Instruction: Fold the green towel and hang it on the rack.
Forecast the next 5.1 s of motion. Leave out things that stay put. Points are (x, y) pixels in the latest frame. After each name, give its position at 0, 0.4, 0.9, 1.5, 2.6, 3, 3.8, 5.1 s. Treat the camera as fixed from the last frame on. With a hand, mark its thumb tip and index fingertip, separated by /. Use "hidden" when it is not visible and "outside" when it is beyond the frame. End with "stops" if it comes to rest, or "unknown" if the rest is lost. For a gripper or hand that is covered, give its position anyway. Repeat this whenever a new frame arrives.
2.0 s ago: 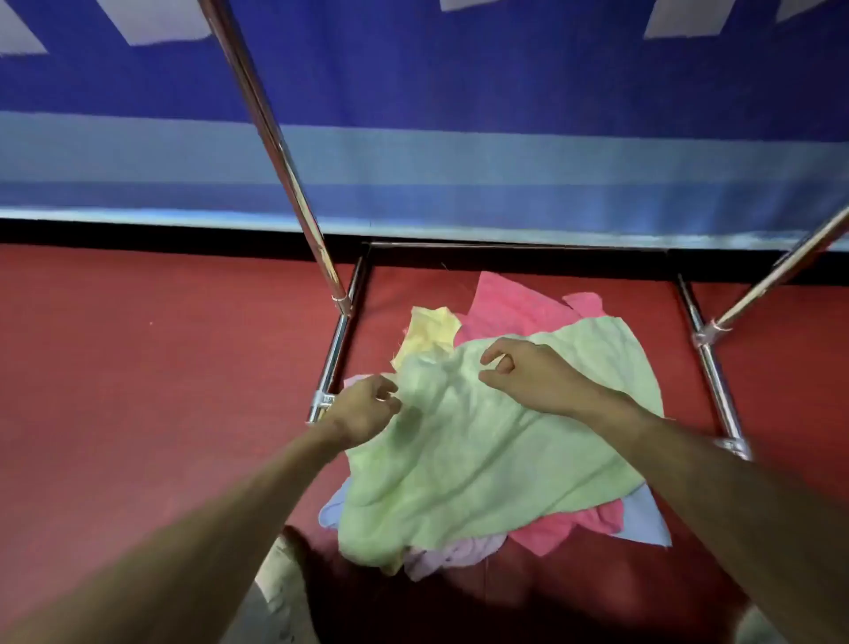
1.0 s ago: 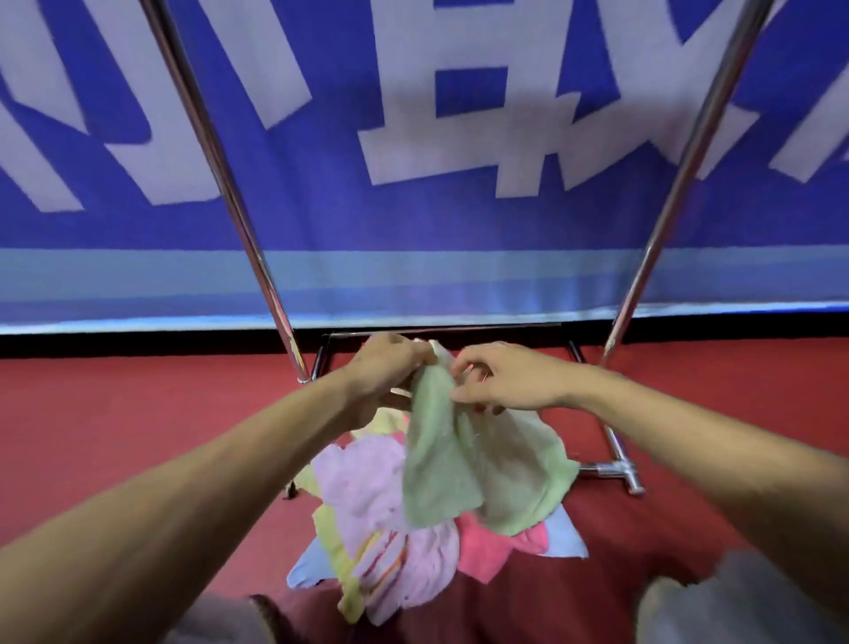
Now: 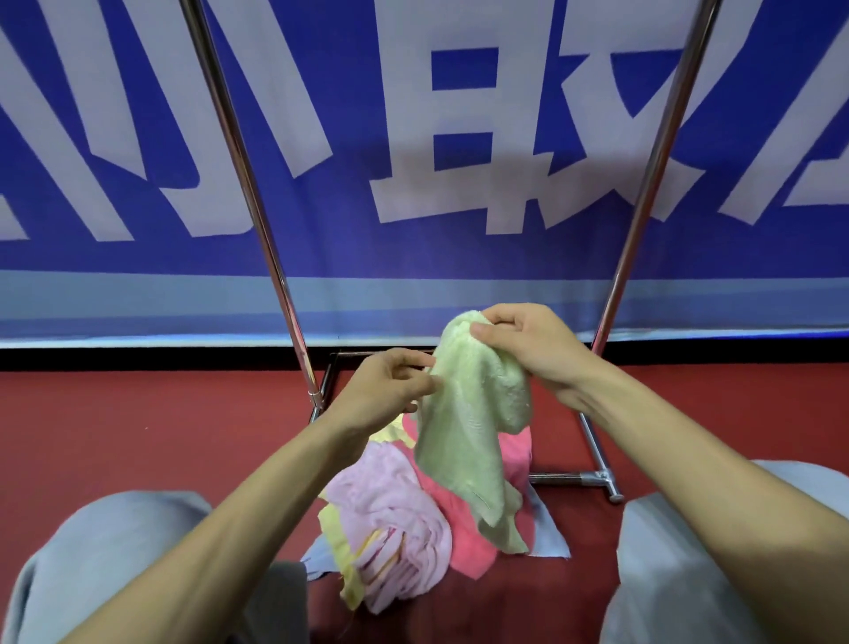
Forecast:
light green towel: (472, 418) (461, 455) (446, 467) (475, 457) (441, 432) (442, 441) (447, 473) (477, 436)
left hand: (443, 381)/(442, 369) (440, 364)/(433, 366) (425, 342)/(422, 348) (490, 375)/(476, 370) (386, 318)/(398, 326) (369, 308)/(371, 310) (419, 344)/(425, 348) (425, 366)/(429, 373)
right hand: (468, 329)/(464, 336) (477, 348)/(474, 340) (444, 395)/(462, 400) (482, 313)/(477, 329) (509, 358)/(522, 368) (517, 357)/(528, 359) (434, 376)/(436, 364) (511, 304)/(506, 295)

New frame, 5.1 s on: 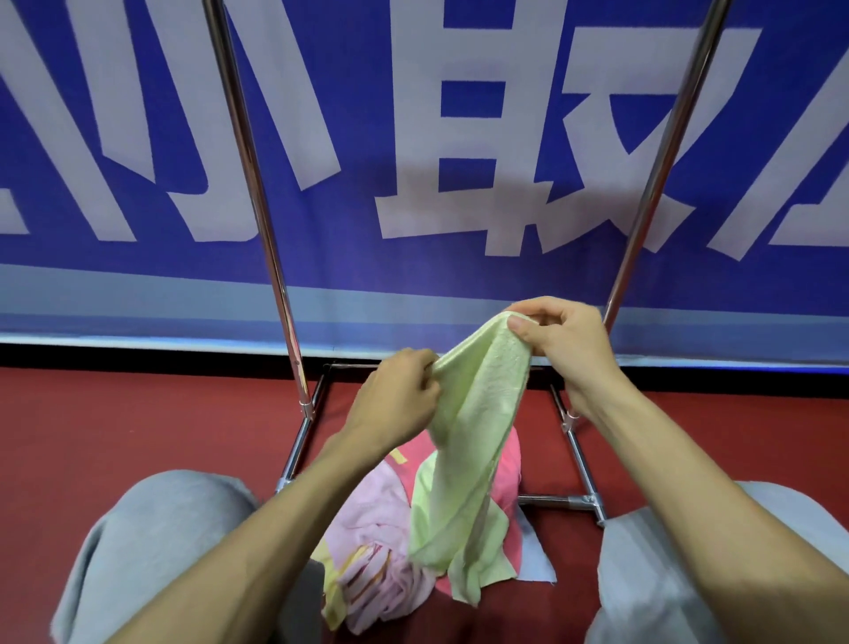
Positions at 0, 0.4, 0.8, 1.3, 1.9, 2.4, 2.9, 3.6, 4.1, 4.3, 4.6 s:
light green towel: (470, 451) (458, 434) (465, 444) (494, 175) (483, 112) (457, 382) (439, 450) (437, 491) (438, 491) (442, 496) (453, 484)
left hand: (422, 380)/(426, 387) (404, 331)/(388, 336) (408, 298)/(405, 313) outside outside (399, 185)/(403, 205) (412, 313)/(417, 314) (440, 334)/(443, 332) (410, 368)/(451, 348) (430, 358)/(427, 315) (451, 341)/(435, 339)
right hand: (508, 323)/(504, 315) (517, 310)/(514, 308) (520, 296)/(522, 299) outside outside (525, 204)/(520, 210) (481, 309)/(483, 310) (446, 330)/(441, 337) (459, 356)/(454, 344) (473, 347)/(459, 339) (478, 329)/(470, 326)

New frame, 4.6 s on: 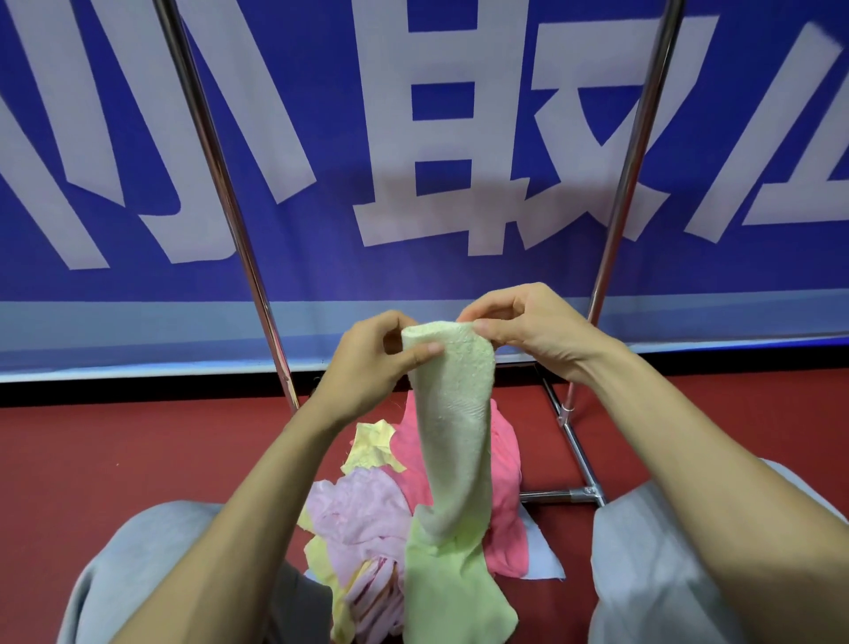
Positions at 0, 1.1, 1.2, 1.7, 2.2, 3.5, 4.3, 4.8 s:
light green towel: (455, 491) (469, 441) (465, 410) (470, 274) (474, 278) (442, 449) (432, 435) (416, 420)
left hand: (441, 345)/(425, 345) (423, 274)/(428, 279) (415, 220)/(428, 227) outside outside (420, 310)/(435, 338) (396, 306)/(397, 320) (364, 303)/(362, 317)
right hand: (468, 331)/(459, 328) (461, 244)/(463, 238) (465, 193)/(468, 186) outside outside/(488, 2) (468, 305)/(460, 295) (457, 303)/(425, 347) (433, 331)/(427, 322)

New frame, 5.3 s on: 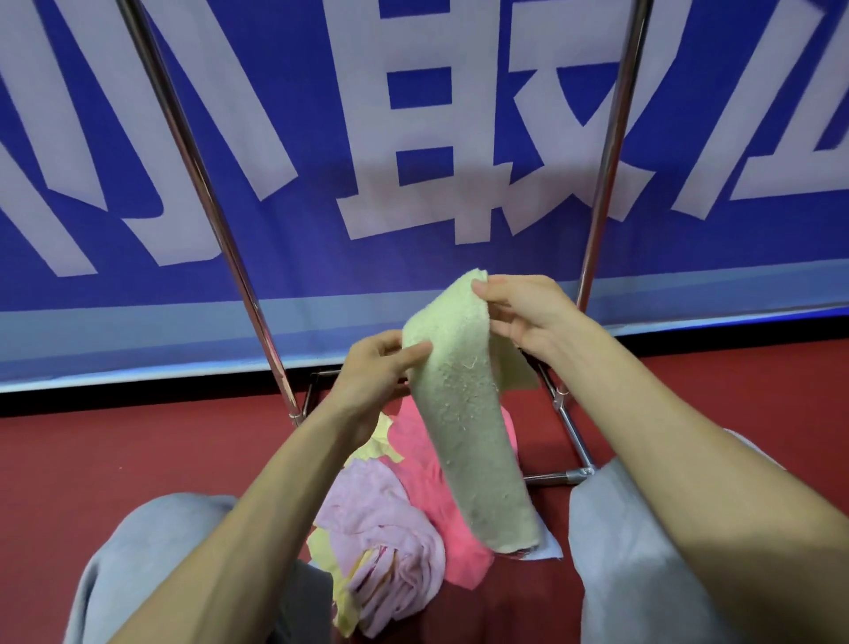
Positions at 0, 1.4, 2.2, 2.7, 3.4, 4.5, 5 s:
light green towel: (464, 398) (408, 383) (475, 395) (448, 401) (298, 199) outside outside
left hand: (432, 347)/(437, 349) (360, 306)/(361, 308) (457, 352)/(471, 358) (439, 316)/(441, 325) (285, 14)/(313, 38) outside outside
right hand: (466, 290)/(467, 283) (419, 335)/(414, 326) (472, 286)/(466, 262) (471, 295)/(476, 281) (356, 95)/(324, 115) outside outside

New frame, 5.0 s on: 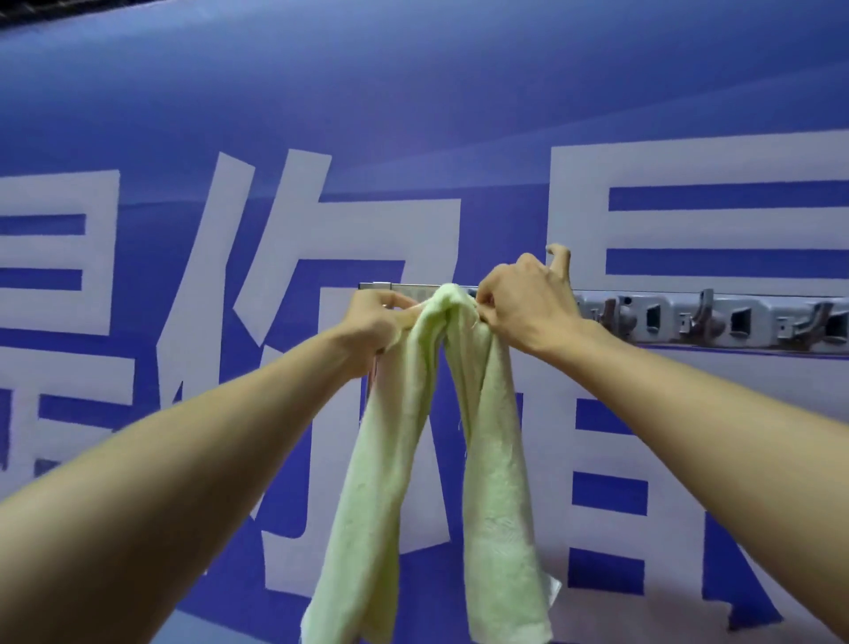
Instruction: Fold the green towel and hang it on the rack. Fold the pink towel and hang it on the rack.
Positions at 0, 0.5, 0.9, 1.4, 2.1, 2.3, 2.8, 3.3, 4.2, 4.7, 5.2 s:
light green towel: (484, 425) outside stops
left hand: (432, 307)/(425, 317) (403, 300)/(396, 307) (524, 559)/(528, 577) outside outside outside outside outside outside outside outside
right hand: (477, 289)/(484, 305) (494, 337)/(501, 325) (602, 559)/(574, 535) outside outside outside outside outside outside outside outside

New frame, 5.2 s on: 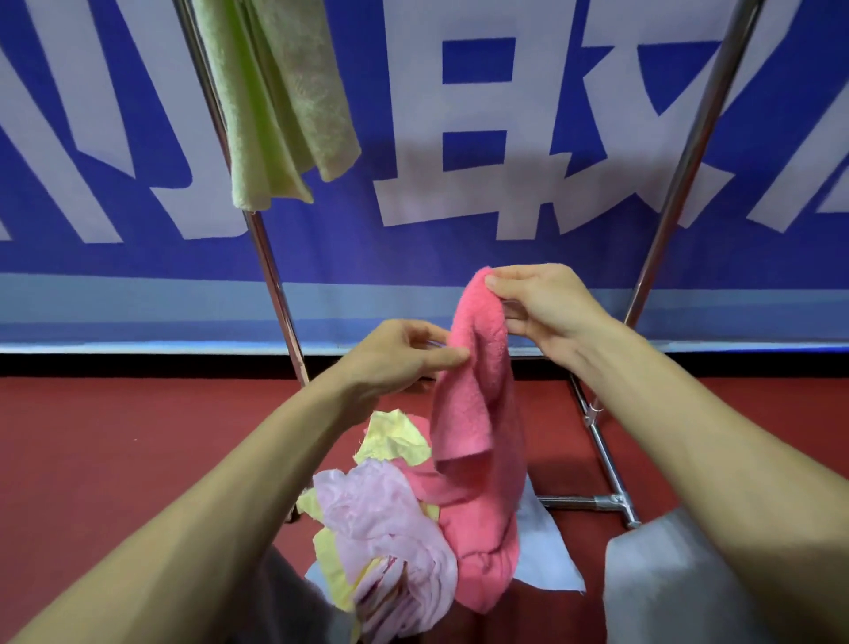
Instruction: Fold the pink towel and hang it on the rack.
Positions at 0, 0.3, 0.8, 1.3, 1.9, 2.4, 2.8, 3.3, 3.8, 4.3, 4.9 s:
pink towel: (478, 445) (479, 446) (441, 458) (477, 467) (494, 445) (474, 435) (494, 438) (488, 437) (457, 462) (466, 462) (492, 454)
left hand: (471, 355)/(466, 356) (467, 334)/(452, 338) (414, 304)/(403, 309) (471, 318)/(464, 330) (481, 343)/(485, 349) (471, 304)/(461, 320) (432, 347)/(420, 371) (438, 309)/(449, 330) (439, 327)/(447, 335) (436, 326)/(446, 339) (480, 318)/(474, 348)
right hand: (484, 284)/(475, 281) (497, 288)/(493, 290) (440, 375)/(446, 353) (472, 307)/(471, 317) (514, 263)/(506, 272) (519, 258)/(523, 279) (559, 247)/(557, 269) (511, 279)/(516, 297) (442, 334)/(439, 320) (484, 338)/(455, 325) (501, 309)/(478, 296)

